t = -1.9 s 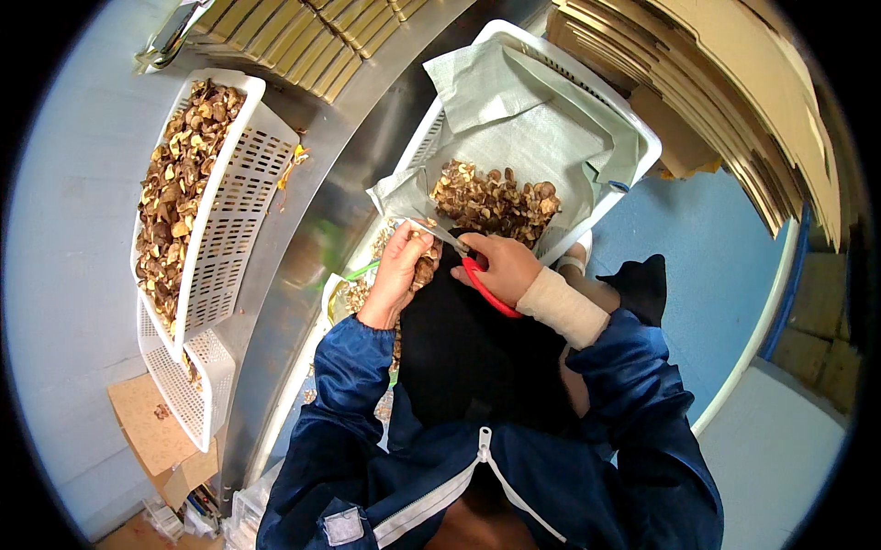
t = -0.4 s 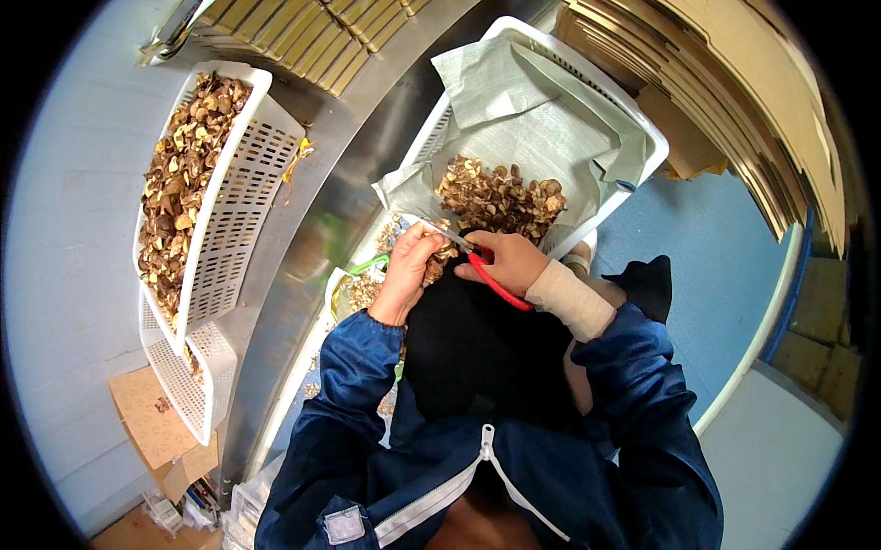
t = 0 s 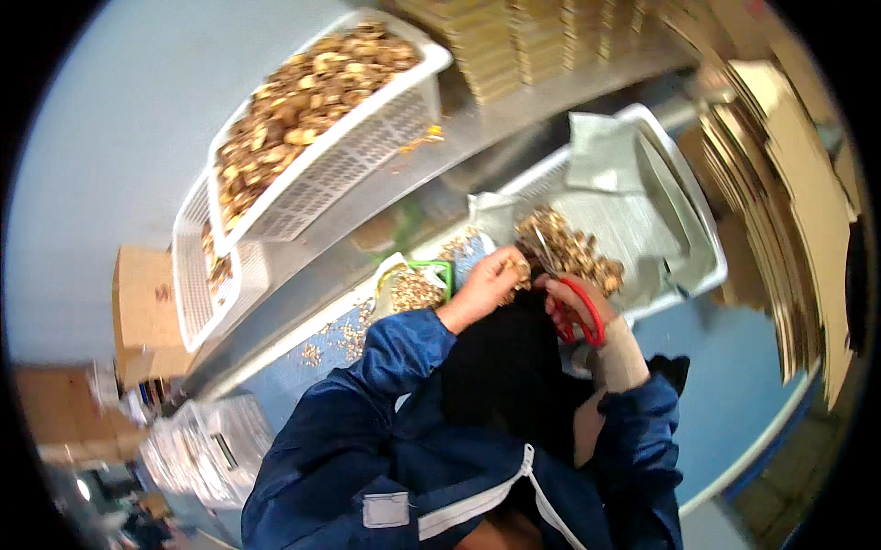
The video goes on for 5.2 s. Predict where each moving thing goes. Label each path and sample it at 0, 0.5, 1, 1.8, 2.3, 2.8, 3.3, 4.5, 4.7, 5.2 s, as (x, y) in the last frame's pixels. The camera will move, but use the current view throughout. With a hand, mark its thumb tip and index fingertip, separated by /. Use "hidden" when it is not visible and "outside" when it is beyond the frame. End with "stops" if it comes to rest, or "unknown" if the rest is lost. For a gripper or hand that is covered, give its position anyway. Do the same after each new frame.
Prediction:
red-handled scissors: (557, 278) (531, 279) (536, 262) (650, 280) (659, 297) (661, 304) (656, 298) (351, 289) (345, 297) (372, 294)
handful of dried mushroom slices: (519, 278) (354, 287) hidden hidden hidden hidden hidden hidden hidden hidden
handful of dried mushroom slices: hidden hidden hidden hidden hidden (528, 224) (548, 226) (363, 341) (350, 340) (371, 341)
left hand: (520, 267)/(521, 272) (335, 257)/(347, 262) (354, 154)/(347, 140) (526, 254)/(533, 242) (529, 249)/(545, 239) (522, 252)/(533, 237) (546, 210)/(557, 212) (357, 324)/(381, 322) (341, 322)/(360, 318) (359, 324)/(377, 317)
right hand: (547, 286)/(541, 289) (520, 295)/(526, 256) (531, 279)/(534, 244) (629, 292)/(653, 254) (638, 310)/(656, 273) (640, 318)/(659, 277) (634, 310)/(654, 273) (351, 316)/(348, 281) (338, 321)/(337, 289) (366, 318)/(361, 291)

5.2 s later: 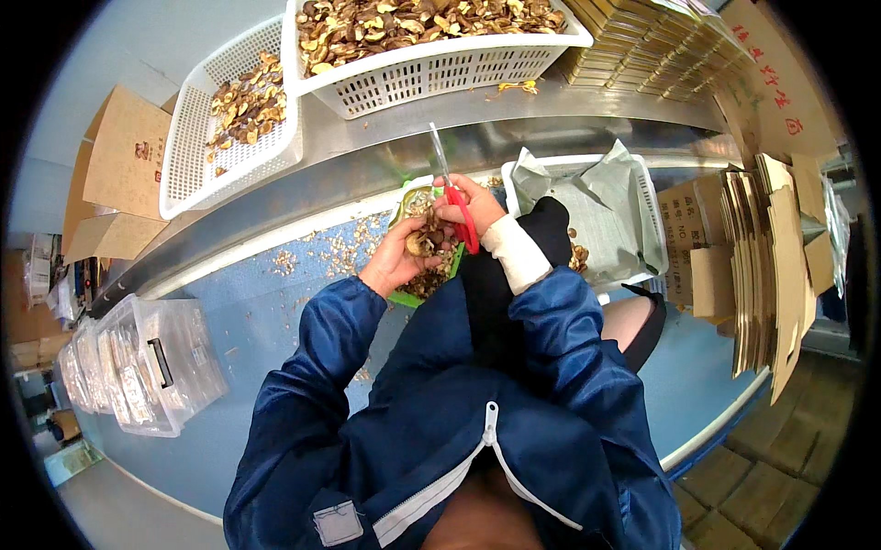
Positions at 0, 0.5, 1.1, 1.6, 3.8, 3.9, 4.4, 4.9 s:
red-handled scissors: (452, 191) (460, 198) (470, 190) (451, 204) (472, 190) (468, 192) (446, 195) (438, 219)
handful of dried mushroom slices: (425, 239) (434, 228) (435, 220) (441, 238) (443, 223) (438, 222) (410, 220) (397, 208)
left hand: (420, 218)/(438, 217) (421, 208)/(433, 205) (417, 194)/(444, 197) (441, 213)/(449, 211) (447, 212)/(451, 198) (446, 211)/(449, 201) (418, 201)/(419, 197) (401, 193)/(400, 189)
right hand: (439, 212)/(436, 186) (436, 216)/(439, 188) (456, 207)/(459, 178) (453, 208)/(450, 182) (461, 204)/(455, 186) (457, 209)/(452, 187) (439, 217)/(447, 186) (426, 236)/(438, 201)

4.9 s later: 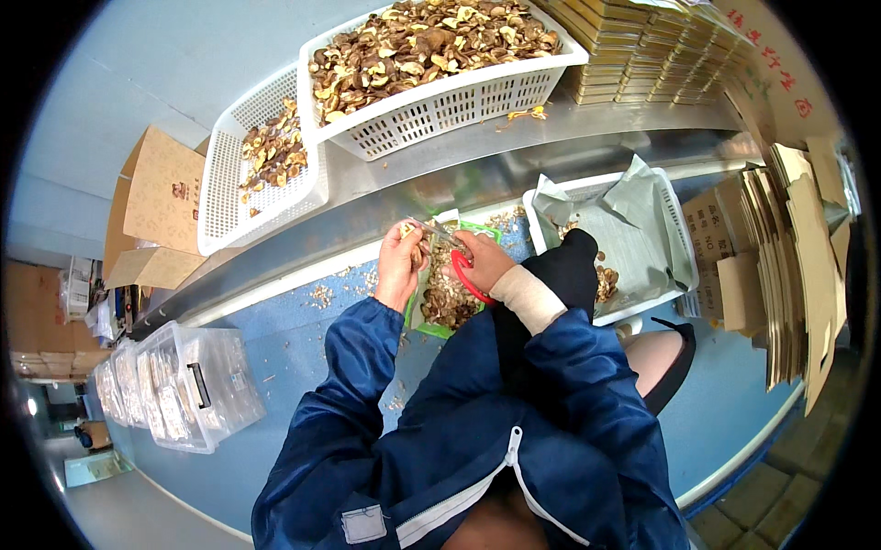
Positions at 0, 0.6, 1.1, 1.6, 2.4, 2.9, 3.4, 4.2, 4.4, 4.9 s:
red-handled scissors: (457, 253) (466, 252) (494, 211) (483, 221) (449, 261) (446, 262) (455, 234) (502, 211) stops
handful of dried mushroom slices: (417, 245) (360, 160) (390, 187) (448, 253) (427, 270) (426, 279) (423, 260) (422, 190) (420, 202) (346, 62)
left hand: (419, 230)/(418, 227) (354, 132)/(358, 134) (390, 164)/(413, 151) (450, 237)/(457, 218) (429, 245)/(430, 250) (436, 251)/(436, 258) (423, 234)/(428, 234) (423, 168)/(435, 155) (424, 183)/(436, 171) (338, 46)/(345, 42)
right hand: (445, 270)/(457, 235) (456, 260)/(467, 245) (471, 227)/(484, 200) (464, 235)/(473, 207) (453, 265)/(455, 244) (445, 267)/(453, 248) (443, 247)/(453, 231) (479, 221)/(488, 206) stops

